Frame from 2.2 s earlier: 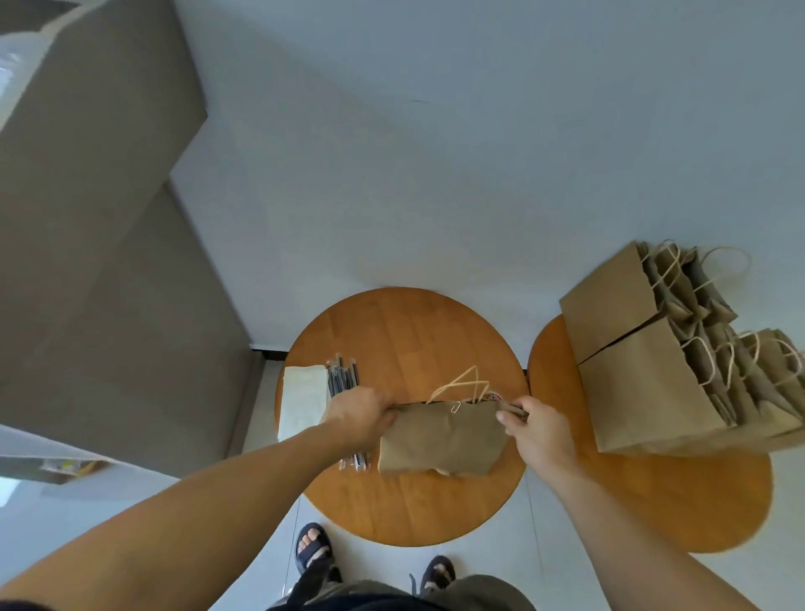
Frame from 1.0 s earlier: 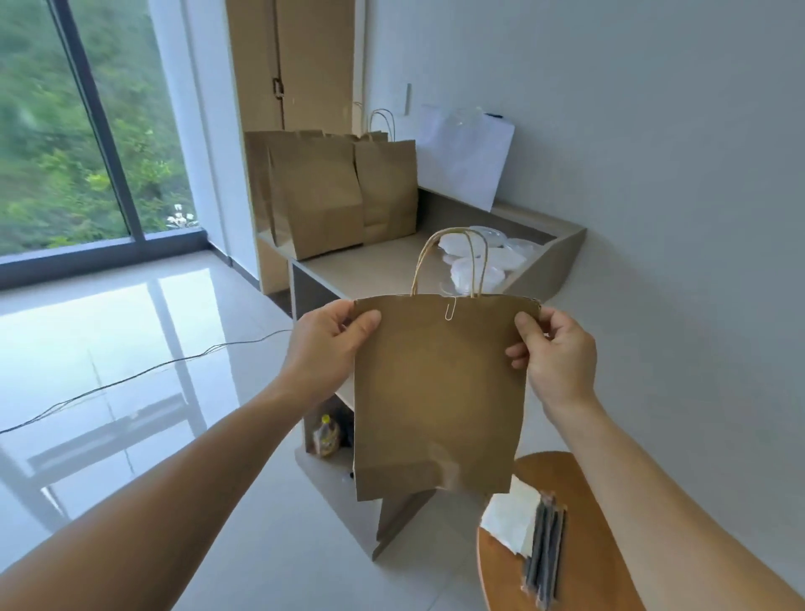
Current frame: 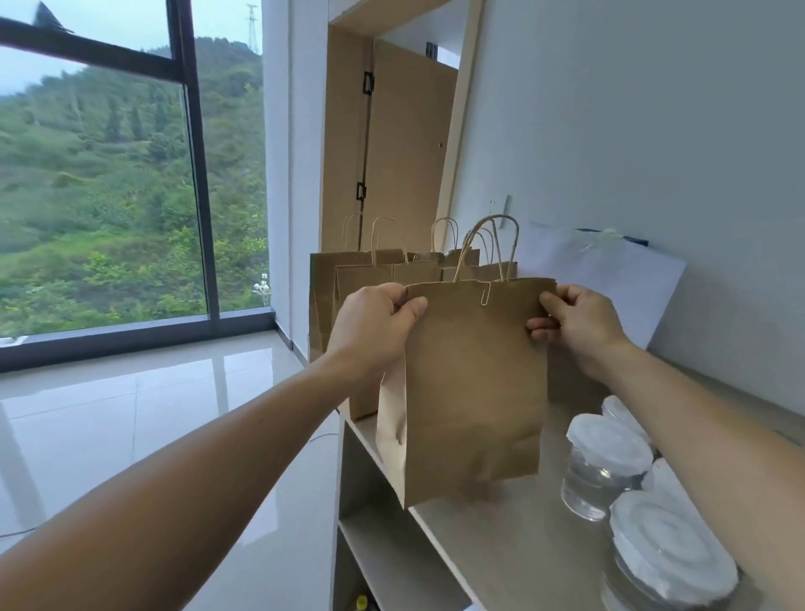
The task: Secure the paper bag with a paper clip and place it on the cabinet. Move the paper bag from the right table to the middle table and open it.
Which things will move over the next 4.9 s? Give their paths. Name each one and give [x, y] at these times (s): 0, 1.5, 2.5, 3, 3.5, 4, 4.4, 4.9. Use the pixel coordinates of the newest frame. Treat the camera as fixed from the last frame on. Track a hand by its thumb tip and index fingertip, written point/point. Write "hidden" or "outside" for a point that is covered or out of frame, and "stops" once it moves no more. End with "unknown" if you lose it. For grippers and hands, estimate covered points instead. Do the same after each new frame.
brown paper bag: [468, 391] [508, 337] stops
left hand: [421, 297]/[411, 322] [485, 300]/[471, 264] outside unknown
right hand: [544, 296]/[536, 297] [555, 283]/[565, 279] outside unknown

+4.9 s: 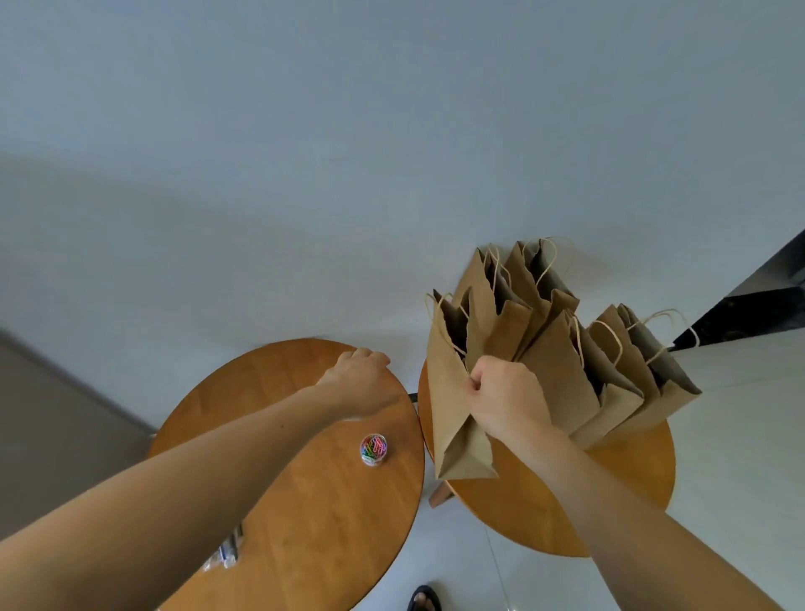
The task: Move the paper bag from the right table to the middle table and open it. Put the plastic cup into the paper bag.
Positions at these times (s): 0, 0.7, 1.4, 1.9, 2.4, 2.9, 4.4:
brown paper bag: [457, 393] [228, 466] [235, 469] [252, 469] [249, 476] [249, 476] hidden
left hand: [394, 391]/[387, 354] [209, 465]/[208, 435] [260, 480]/[239, 458] [183, 482]/[186, 488] [221, 509]/[212, 448] [72, 371]/[43, 315] outside
right hand: [468, 375]/[475, 386] [265, 468]/[277, 474] [269, 468]/[275, 465] [315, 451]/[320, 450] [283, 472]/[293, 422] [150, 337]/[146, 295] outside

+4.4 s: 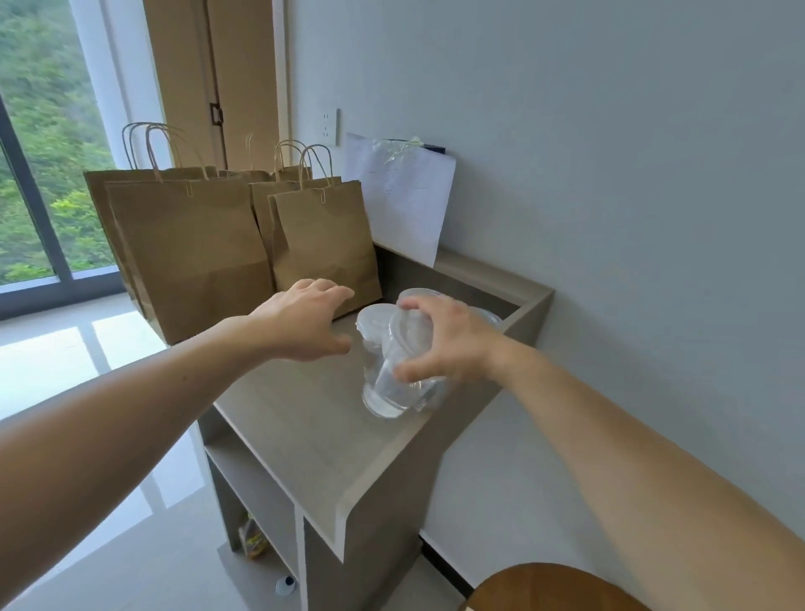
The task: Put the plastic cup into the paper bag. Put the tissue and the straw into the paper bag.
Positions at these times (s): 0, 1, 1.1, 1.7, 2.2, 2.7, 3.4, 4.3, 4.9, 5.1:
clear lidded plastic cup: [402, 360] outside outside outside outside outside outside outside outside outside
left hand: [350, 338]/[352, 285] outside outside outside outside outside outside outside outside outside
right hand: [394, 375]/[396, 302] outside outside outside outside outside outside outside outside outside

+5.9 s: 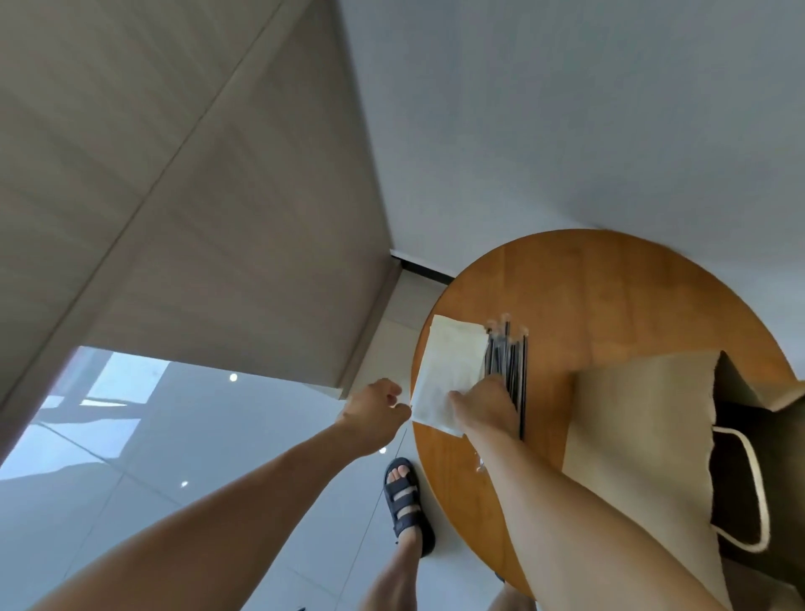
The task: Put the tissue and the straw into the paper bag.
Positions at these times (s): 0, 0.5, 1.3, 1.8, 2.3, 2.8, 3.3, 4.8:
brown paper bag: [679, 472] [679, 472] [679, 472] [679, 472] [679, 472] [679, 472] [679, 472] [705, 483]
white tissue: [448, 373] [451, 376] [454, 410] [447, 419] [468, 383] [596, 362] outside [679, 492]
wrapped black straw: [523, 384] [523, 384] [523, 384] [525, 399] [521, 365] [598, 348] outside [683, 501]
left hand: [403, 402]/[397, 384] [416, 410]/[410, 395] [451, 381]/[453, 384] [449, 392]/[442, 385] [458, 354]/[457, 345] [593, 338]/[591, 326] outside [649, 494]/[641, 509]
right hand: [455, 394]/[481, 388] [473, 392]/[476, 403] [467, 411]/[472, 412] [523, 435]/[528, 424] [508, 429]/[514, 422] [574, 444]/[584, 440] outside [663, 481]/[672, 475]

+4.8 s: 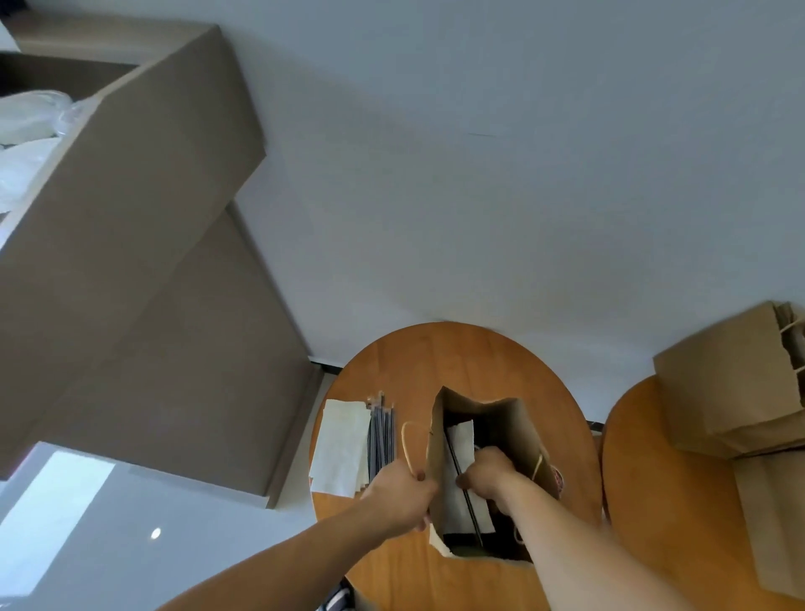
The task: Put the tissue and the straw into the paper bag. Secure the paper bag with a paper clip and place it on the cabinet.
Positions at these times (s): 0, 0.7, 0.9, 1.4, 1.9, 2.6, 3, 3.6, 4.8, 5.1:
brown paper bag: [488, 476] [494, 472] [485, 478] [474, 472] [466, 467] [481, 510] [490, 506] [498, 507] [493, 505] [487, 505]
wrapped black straw: [463, 486] [466, 458] [474, 474] hidden hidden hidden hidden hidden hidden hidden
yellow paper clip: hidden hidden hidden hidden hidden hidden hidden hidden [569, 421] [527, 457]
left hand: [429, 479]/[433, 495] [437, 474]/[436, 492] [452, 476]/[450, 479] [484, 516]/[474, 466] [469, 486]/[461, 497] [465, 483]/[441, 494] [481, 465]/[458, 482] [476, 463]/[452, 478] [479, 464]/[461, 474] [484, 460]/[466, 470]
right hand: [459, 479]/[461, 473] [466, 460]/[477, 441] [480, 417]/[487, 401] [518, 456]/[515, 464] [489, 483]/[472, 476] [515, 476]/[521, 485] [519, 464]/[518, 464] [549, 474]/[556, 493] [567, 426]/[565, 417] [526, 464]/[527, 457]

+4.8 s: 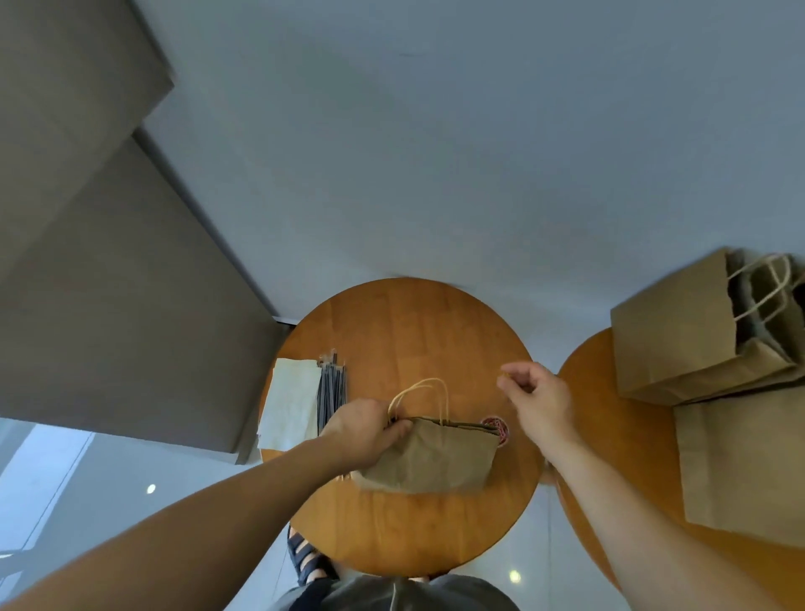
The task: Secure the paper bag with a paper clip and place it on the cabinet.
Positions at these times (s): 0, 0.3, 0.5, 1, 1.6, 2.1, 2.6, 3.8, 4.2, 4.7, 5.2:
brown paper bag: [430, 456] [421, 460] [415, 467] [416, 472] [419, 476] [419, 471] [422, 469] outside outside outside outside
yellow paper clip: [503, 373] [446, 409] [422, 421] [424, 420] [426, 431] [428, 435] [419, 437] outside hidden hidden outside
left hand: [410, 417]/[395, 427] [413, 414]/[399, 423] [412, 423]/[387, 438] [414, 424]/[407, 428] [414, 425]/[415, 427] [411, 438]/[408, 426] [361, 455]/[369, 436] outside unknown
right hand: [501, 378]/[500, 369] [446, 416]/[445, 409] [422, 420]/[420, 413] [427, 417]/[421, 409] [426, 426]/[428, 423] [444, 423]/[447, 408] [478, 446]/[479, 431] outside outside outside outside

